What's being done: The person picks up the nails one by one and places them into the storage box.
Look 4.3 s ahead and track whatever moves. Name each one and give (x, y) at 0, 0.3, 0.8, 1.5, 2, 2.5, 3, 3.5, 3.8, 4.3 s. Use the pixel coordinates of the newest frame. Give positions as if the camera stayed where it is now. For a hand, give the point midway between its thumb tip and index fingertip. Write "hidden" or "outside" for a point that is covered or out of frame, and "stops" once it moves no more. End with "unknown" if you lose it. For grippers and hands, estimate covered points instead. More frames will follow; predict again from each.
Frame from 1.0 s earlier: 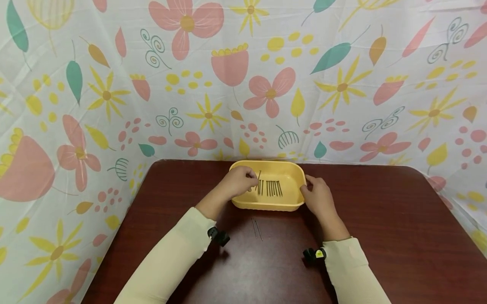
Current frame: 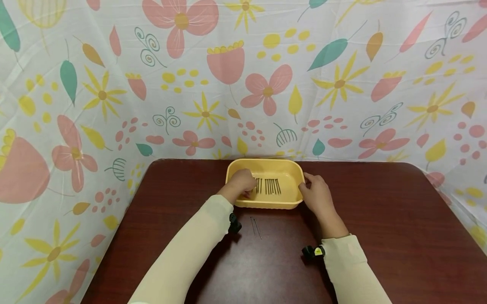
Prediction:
left hand: (260, 185) (259, 187) (259, 185) (260, 185) (260, 185) (260, 185) (259, 183) (259, 178) (260, 177) (260, 198)

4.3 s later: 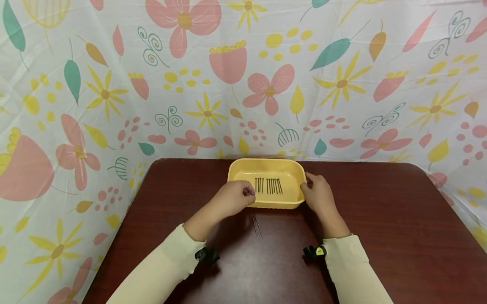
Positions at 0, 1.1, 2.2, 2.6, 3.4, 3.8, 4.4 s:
thin dark metal nail: (254, 225) (254, 223) (254, 222) (256, 222) (259, 184) (260, 177) (257, 177)
left hand: (262, 198) (262, 231) (252, 226) (257, 227) (262, 192) (264, 184) (261, 183)

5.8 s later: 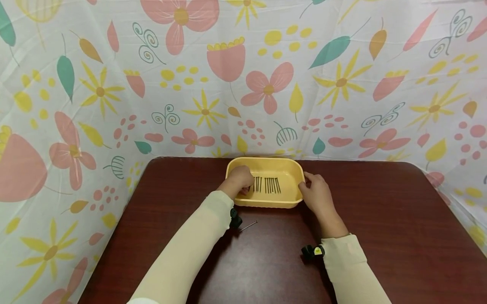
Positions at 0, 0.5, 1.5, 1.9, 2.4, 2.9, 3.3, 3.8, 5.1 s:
thin dark metal nail: (249, 226) (249, 226) (249, 226) (249, 226) (249, 226) (251, 226) (251, 224) (252, 224) (255, 173)
left hand: (258, 183) (258, 183) (252, 174) (251, 182) (254, 215) (251, 229) (252, 227) (254, 230) (258, 181)

